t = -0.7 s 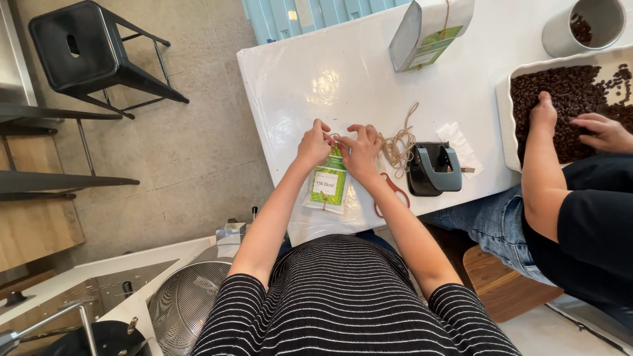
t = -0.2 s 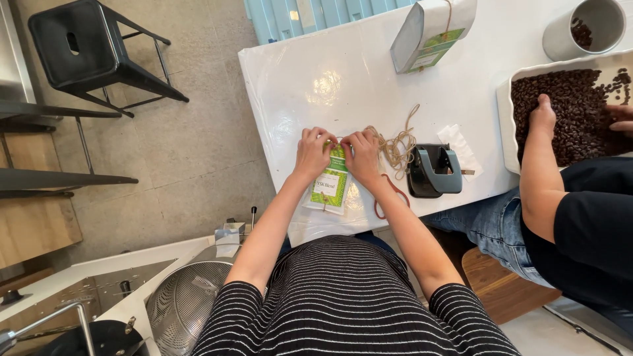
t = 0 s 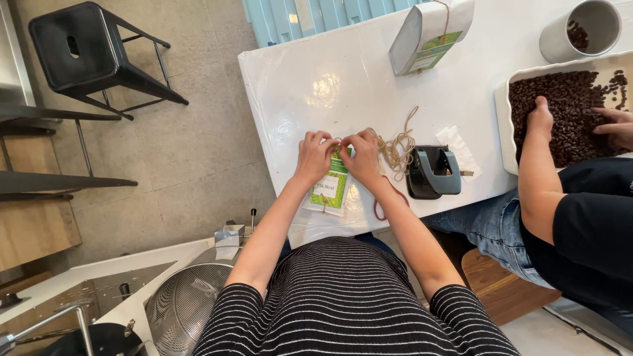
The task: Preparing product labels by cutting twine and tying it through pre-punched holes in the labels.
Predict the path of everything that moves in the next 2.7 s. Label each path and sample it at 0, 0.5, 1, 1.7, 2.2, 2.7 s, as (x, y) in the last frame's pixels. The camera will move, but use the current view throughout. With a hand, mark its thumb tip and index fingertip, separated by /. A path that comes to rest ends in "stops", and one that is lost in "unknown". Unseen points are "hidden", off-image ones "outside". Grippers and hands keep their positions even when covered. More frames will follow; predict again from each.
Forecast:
right hand: (343, 147)/(343, 146) (353, 147)/(353, 143) (351, 150)/(353, 148) (356, 146)/(360, 145) (356, 152)/(357, 131) (347, 145)/(345, 145)

